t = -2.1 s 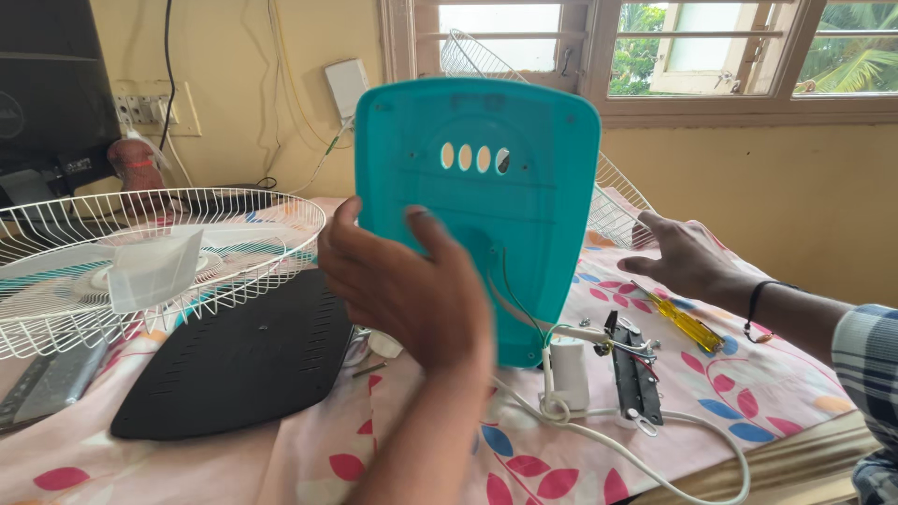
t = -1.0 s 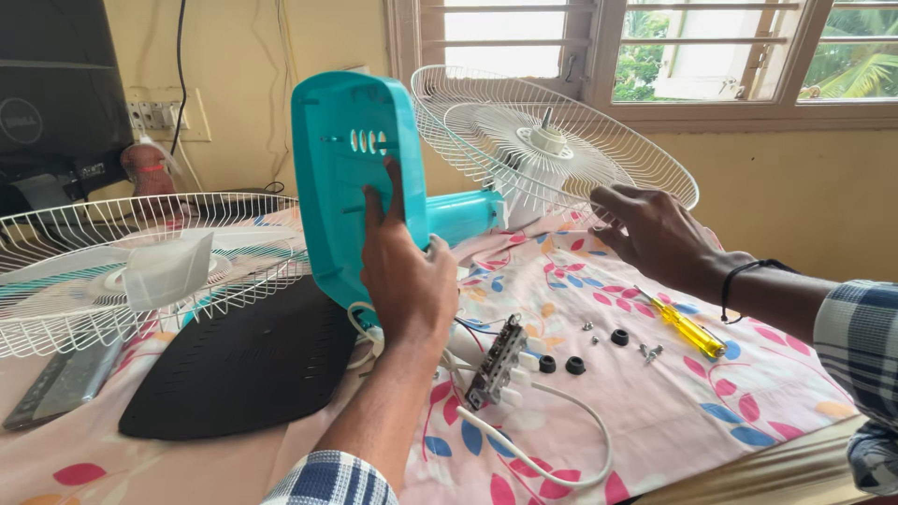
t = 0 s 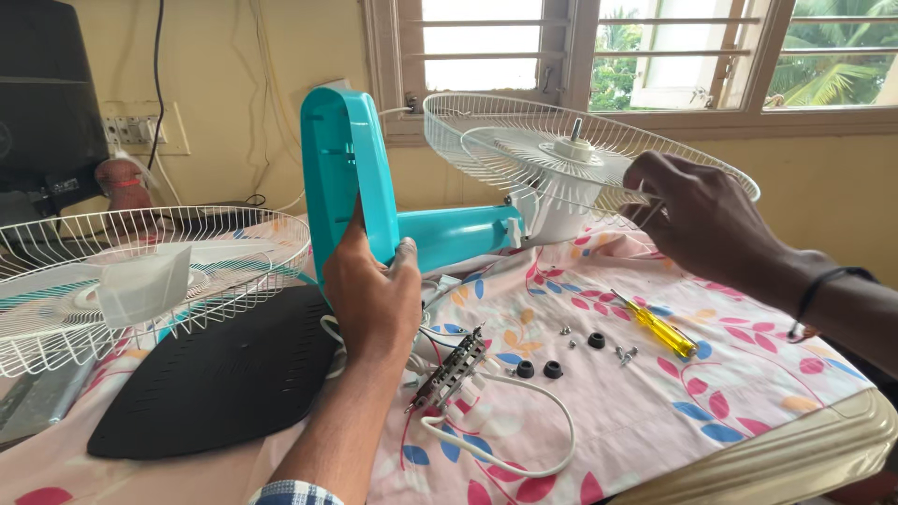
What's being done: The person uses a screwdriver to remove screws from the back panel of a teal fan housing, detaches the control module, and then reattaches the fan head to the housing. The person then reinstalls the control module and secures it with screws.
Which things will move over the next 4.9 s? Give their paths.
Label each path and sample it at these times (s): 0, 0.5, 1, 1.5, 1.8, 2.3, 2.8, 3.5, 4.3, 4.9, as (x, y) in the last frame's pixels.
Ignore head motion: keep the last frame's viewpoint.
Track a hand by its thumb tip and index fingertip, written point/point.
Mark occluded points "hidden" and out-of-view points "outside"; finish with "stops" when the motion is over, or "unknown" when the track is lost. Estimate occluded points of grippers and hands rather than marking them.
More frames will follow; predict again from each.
teal table fan with white motor and rear grille: (470, 227) (470, 226) (467, 227) (475, 225) (478, 229) (461, 224) (455, 225) (470, 220) (455, 224) (454, 238)
left hand: (403, 243)/(365, 186) (408, 249)/(371, 191) (411, 247)/(370, 192) (509, 224)/(509, 131) (594, 264)/(598, 268) (600, 242)/(577, 228) (541, 214)/(513, 174) (440, 234)/(444, 193) (457, 285)/(426, 229) (456, 304)/(428, 239)
right hand: (623, 209)/(633, 185) (619, 263)/(574, 209) (620, 251)/(621, 198) (616, 267)/(627, 214) (626, 290)/(617, 225) (640, 302)/(650, 220) (690, 232)/(646, 251) (683, 244)/(653, 250) (764, 117)/(739, 150) (771, 68)/(729, 138)

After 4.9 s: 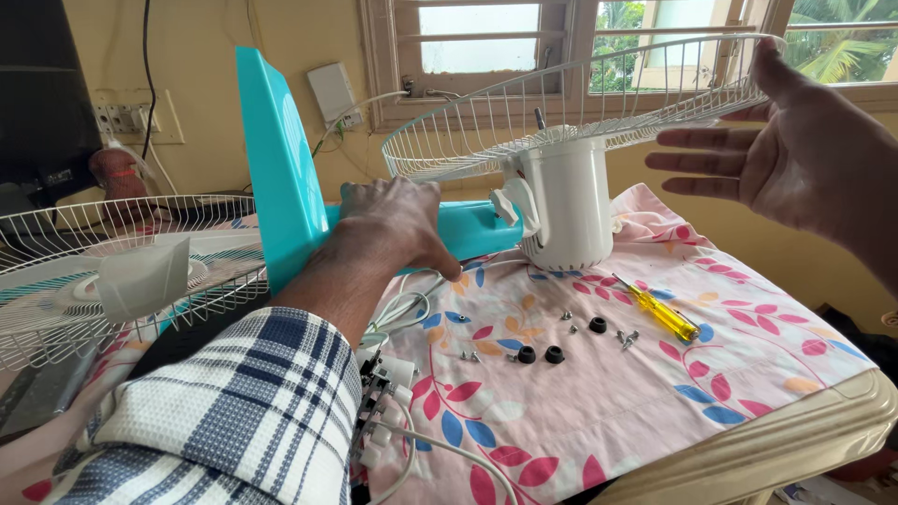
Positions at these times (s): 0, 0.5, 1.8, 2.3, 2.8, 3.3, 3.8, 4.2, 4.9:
teal table fan with white motor and rear grille: (452, 224) (464, 231) (470, 221) stops
left hand: (454, 290)/(426, 226) (467, 286)/(438, 240) (497, 271)/(453, 224) (495, 267)/(460, 227) (482, 272)/(458, 232) stops
right hand: (772, 47)/(728, 120) (751, 52)/(719, 94) (517, 198)/(515, 190) (492, 210)/(508, 215) (497, 216)/(489, 200) (511, 213)/(481, 196) (507, 212)/(483, 202) (546, 163)/(543, 169) (488, 198)/(514, 225)

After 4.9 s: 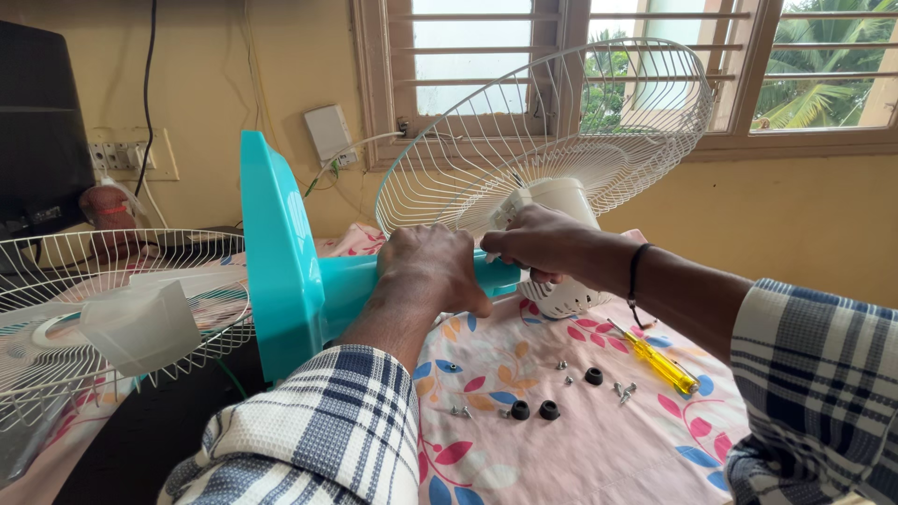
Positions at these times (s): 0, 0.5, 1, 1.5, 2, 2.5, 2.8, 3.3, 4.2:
right hand: (483, 241)/(511, 268) (523, 240)/(495, 218) (486, 238)/(499, 247) (515, 242)/(486, 217) (478, 235)/(500, 269) (508, 245)/(487, 238) (520, 222)/(515, 205) (481, 232)/(501, 270) (534, 197)/(530, 207)

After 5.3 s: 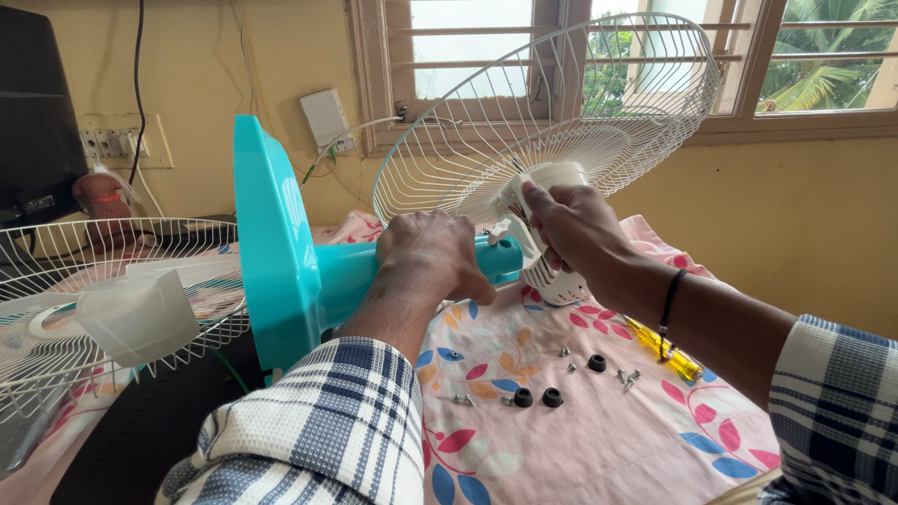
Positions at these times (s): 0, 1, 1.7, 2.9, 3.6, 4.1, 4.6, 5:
white wing-knob bolt: (498, 231) (503, 231) (501, 234) (503, 230) (501, 230) (505, 229) (496, 228) (509, 209)
right hand: (523, 187)/(528, 226) (542, 200)/(527, 183) (503, 242)/(492, 240) (514, 201)/(526, 215) (517, 192)/(528, 216) (519, 222)/(499, 195) (492, 238)/(491, 227) (512, 210)/(497, 204)

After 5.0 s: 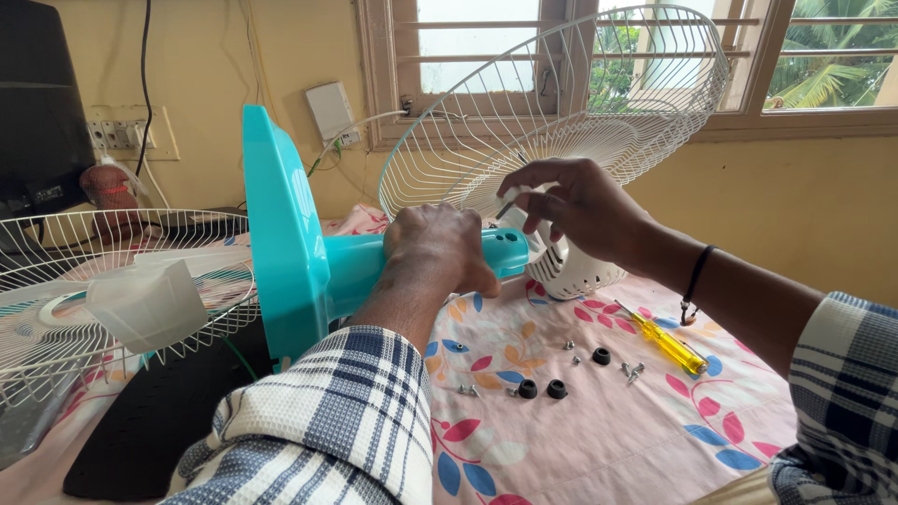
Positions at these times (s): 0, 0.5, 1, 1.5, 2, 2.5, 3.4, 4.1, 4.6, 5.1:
yellow-handled screwdriver: (668, 342) (668, 342) (668, 342) (668, 342) (668, 342) (668, 342) (668, 342) (672, 331) (659, 316) (629, 372)
white wing-knob bolt: (514, 202) (605, 210) (615, 282) (527, 348) (530, 356) stops
left hand: (486, 301)/(462, 252) (487, 303)/(461, 250) (490, 304)/(460, 252) (489, 301)/(461, 246) (491, 300)/(460, 251) (504, 298)/(470, 235) (498, 300)/(460, 251) (498, 298)/(462, 251) (489, 292)/(449, 246) (486, 298)/(440, 246)
right hand: (516, 203)/(501, 197) (615, 202)/(606, 208) (626, 279)/(620, 287) (534, 331)/(541, 329) (652, 313)/(667, 310) (576, 314)/(581, 306) (630, 239)/(630, 223) (666, 337)/(673, 325) (647, 326)/(652, 310) (617, 323)/(615, 306)

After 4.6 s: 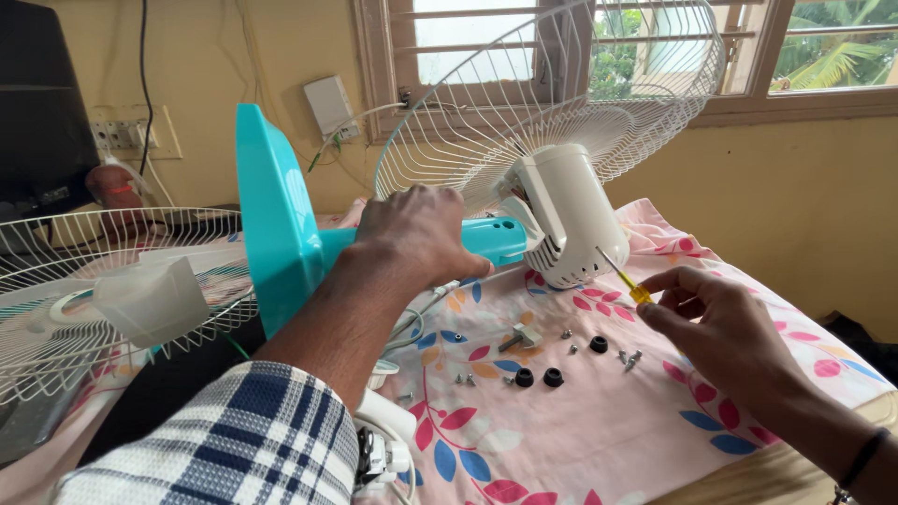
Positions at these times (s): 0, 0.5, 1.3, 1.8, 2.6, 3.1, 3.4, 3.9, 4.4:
yellow-handled screwdriver: (643, 297) (612, 349) (612, 349) (612, 349) (612, 349) (612, 349) (605, 344) (607, 324) (613, 323)
left hand: (484, 279)/(446, 236) (481, 285)/(437, 236) (333, 211)/(342, 234) (372, 271)/(369, 239) (418, 222)/(379, 194) (256, 291)/(292, 310) (302, 333)/(308, 337) (316, 273)/(322, 288) (325, 247)/(361, 246)
right hand: (639, 309)/(644, 294) (610, 307)/(608, 291) (585, 249)/(638, 237) (580, 247)/(582, 253) (575, 259)/(584, 242) (606, 338)/(614, 308) (620, 348)/(617, 327) (613, 322)/(613, 313) (612, 303)/(613, 297)

